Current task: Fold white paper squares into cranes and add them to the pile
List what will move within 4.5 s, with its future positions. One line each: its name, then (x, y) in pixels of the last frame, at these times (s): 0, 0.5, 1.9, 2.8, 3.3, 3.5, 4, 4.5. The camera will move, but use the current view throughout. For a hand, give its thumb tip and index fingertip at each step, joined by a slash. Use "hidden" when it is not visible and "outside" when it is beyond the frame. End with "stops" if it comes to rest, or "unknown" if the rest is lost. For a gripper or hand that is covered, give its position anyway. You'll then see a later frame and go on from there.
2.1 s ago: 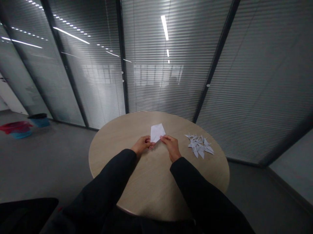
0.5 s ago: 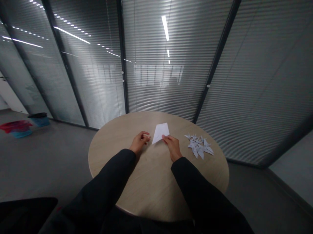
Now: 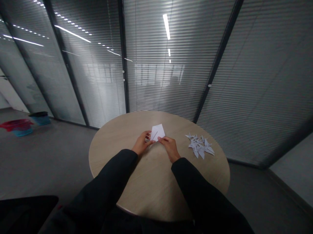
folded white paper square: (157, 133) (158, 132) (151, 138) (150, 140) (150, 137) (151, 136) (149, 133) (147, 132)
left hand: (154, 142)/(151, 132) (153, 139)/(151, 133) (150, 134)/(150, 137) (149, 137)/(148, 139) (146, 134)/(147, 136) (147, 133)/(148, 133) (147, 132)/(150, 131) (144, 131)/(149, 129)
right hand: (158, 137)/(159, 142) (157, 138)/(158, 141) (157, 141)/(160, 130) (154, 147)/(149, 146) (154, 146)/(153, 146) (154, 144)/(154, 144) (152, 145)/(153, 134) (152, 148)/(149, 136)

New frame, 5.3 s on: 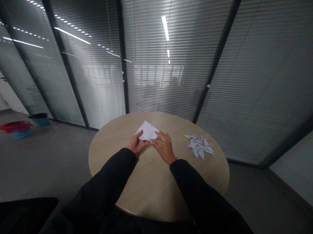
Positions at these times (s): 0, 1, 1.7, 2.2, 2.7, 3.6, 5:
folded white paper square: (147, 131) (152, 135) (152, 136) stops
left hand: (143, 131)/(149, 129) (150, 134)/(153, 133) (154, 141)/(155, 138) (154, 140)/(154, 136) (154, 141)/(154, 139) (154, 141)/(153, 135) (145, 131)/(146, 132)
right hand: (152, 142)/(150, 140) (156, 140)/(157, 141) (156, 140)/(157, 141) (157, 140)/(164, 133) (154, 143)/(155, 142) (153, 143)/(153, 142) (152, 143)/(153, 144)

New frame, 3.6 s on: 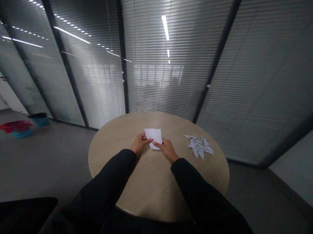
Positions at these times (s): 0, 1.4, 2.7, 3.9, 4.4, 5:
left hand: (154, 141)/(153, 135) (145, 131)/(146, 132) (145, 130)/(144, 132) (143, 130)/(143, 136) (149, 133)/(148, 136) (146, 133)/(146, 137)
right hand: (153, 143)/(153, 142) (152, 143)/(153, 144) (152, 144)/(152, 145) (147, 146)/(146, 146) (151, 143)/(151, 142) (150, 143)/(150, 141)

